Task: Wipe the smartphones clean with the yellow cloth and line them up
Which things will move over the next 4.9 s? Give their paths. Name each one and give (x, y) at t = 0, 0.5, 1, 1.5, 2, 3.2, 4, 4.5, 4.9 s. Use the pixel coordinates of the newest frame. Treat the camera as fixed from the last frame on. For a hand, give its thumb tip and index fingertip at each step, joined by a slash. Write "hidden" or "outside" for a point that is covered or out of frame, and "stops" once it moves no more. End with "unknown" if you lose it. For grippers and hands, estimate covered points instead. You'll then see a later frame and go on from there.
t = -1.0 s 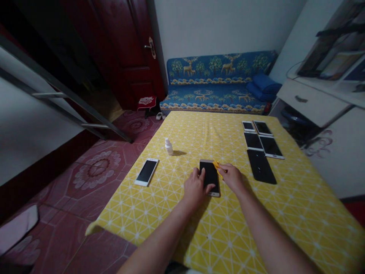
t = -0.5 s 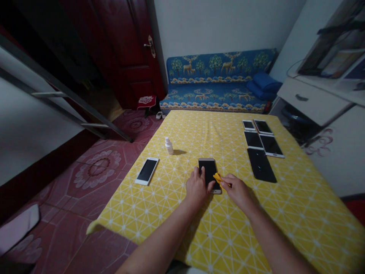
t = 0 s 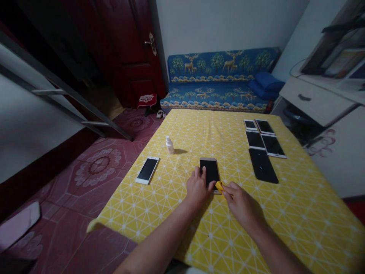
gold smartphone with black screen: (210, 175) (210, 175) (210, 175) (211, 175) (205, 172) (202, 171) stops
yellow cloth: (220, 186) (214, 160) (216, 171) (218, 193) (221, 181) (219, 174) (217, 169) (217, 177) (216, 177)
left hand: (213, 181)/(204, 167) (212, 182)/(205, 167) (212, 181)/(205, 167) (210, 179)/(206, 168) (202, 173)/(204, 168) (204, 179)/(204, 173) stops
right hand: (226, 191)/(220, 190) (219, 162)/(215, 163) (222, 175)/(217, 174) (225, 199)/(219, 196) (225, 183)/(221, 181) (224, 178)/(218, 176) (223, 169)/(215, 166) (224, 179)/(215, 177) (223, 179)/(216, 178)

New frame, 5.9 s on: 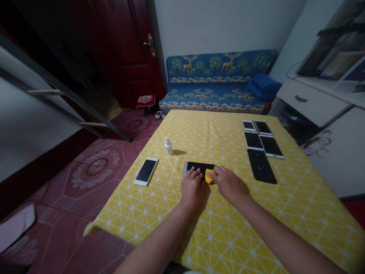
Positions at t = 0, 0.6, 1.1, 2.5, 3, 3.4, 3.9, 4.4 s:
gold smartphone with black screen: (201, 172) (201, 171) (202, 171) (209, 180) (203, 168) stops
yellow cloth: (209, 177) (213, 175) (215, 179) (214, 165) (212, 172) (211, 180) stops
left hand: (203, 180)/(204, 175) (203, 180)/(204, 174) (196, 180)/(201, 170) (212, 202)/(208, 182) (210, 186)/(203, 169) (208, 184)/(204, 167) (207, 182)/(204, 166) (206, 180)/(204, 166)
right hand: (216, 176)/(209, 177) (220, 178)/(212, 176) (224, 183)/(213, 177) (219, 168)/(212, 165) (218, 176)/(211, 172) (219, 185)/(212, 180) (218, 184)/(213, 179) (218, 182)/(212, 177)

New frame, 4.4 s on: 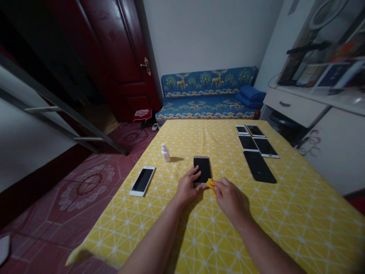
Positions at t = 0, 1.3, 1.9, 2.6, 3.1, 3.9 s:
right hand: (218, 187)/(211, 182) (216, 184)/(211, 182) (216, 184)/(212, 182) (215, 184)/(211, 181) (216, 183)/(210, 181) (217, 190)/(212, 191)

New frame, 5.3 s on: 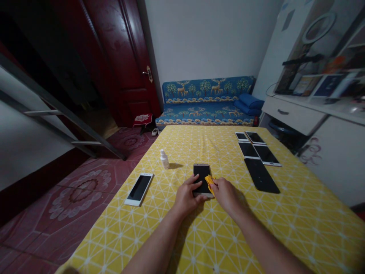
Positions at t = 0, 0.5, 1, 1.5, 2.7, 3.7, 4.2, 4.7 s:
yellow cloth: (209, 182) (210, 195) (211, 192) (216, 183) (214, 185) (217, 183) (216, 190) (217, 190)
left hand: (208, 198)/(204, 181) (207, 197)/(203, 181) (207, 197)/(203, 182) (203, 198)/(204, 190) (200, 193)/(202, 190) (197, 191)/(194, 177) (199, 190)/(193, 178) (202, 190)/(192, 180)
right hand: (212, 184)/(211, 187) (214, 199)/(213, 198) (216, 194)/(213, 193) (223, 184)/(216, 179) (222, 187)/(212, 186) (224, 187)/(217, 179) (222, 193)/(217, 190) (219, 191)/(219, 193)

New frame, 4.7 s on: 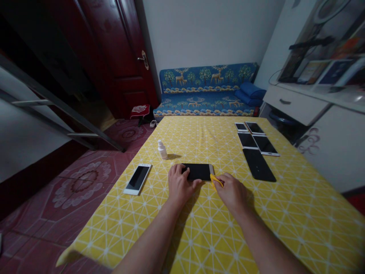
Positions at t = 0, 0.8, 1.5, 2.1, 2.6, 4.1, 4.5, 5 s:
gold smartphone with black screen: (197, 172) (202, 175) (203, 179) (204, 175) (201, 172) stops
yellow cloth: (215, 180) (220, 170) (220, 170) (213, 173) (211, 180) (193, 175) (195, 176) (194, 160)
left hand: (200, 179)/(191, 170) (204, 187)/(206, 182) (192, 195)/(203, 182) (207, 196)/(203, 175) (206, 192)/(199, 172) (189, 180)/(195, 175) (193, 184)/(200, 184) (193, 166)/(198, 170)
right hand: (217, 180)/(216, 182) (223, 171)/(219, 172) (222, 172)/(219, 170) (219, 175)/(212, 171) (217, 182)/(213, 181) (205, 185)/(215, 193) stops

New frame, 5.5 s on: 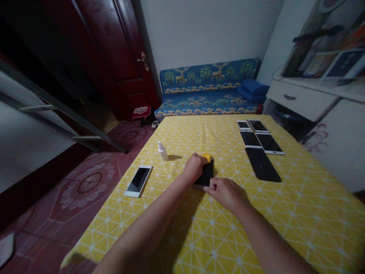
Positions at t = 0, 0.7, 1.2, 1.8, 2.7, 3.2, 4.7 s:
gold smartphone with black screen: (204, 173) (203, 171) (203, 171) (203, 172) (204, 171) (205, 172) (217, 170)
yellow cloth: (207, 158) (201, 179) (200, 183) (208, 184) (208, 182) (209, 163) (201, 164)
left hand: (202, 165)/(208, 168) (197, 188)/(204, 188) (197, 190)/(204, 192) (203, 194)/(212, 197) (205, 194)/(213, 195) (203, 171)/(211, 176) (199, 169)/(200, 164)
right hand: (207, 188)/(215, 193) (206, 188)/(215, 194) (207, 188)/(215, 193) (219, 192)/(216, 189) (217, 189)/(215, 183) (215, 189)/(217, 186) (215, 179)/(221, 163)

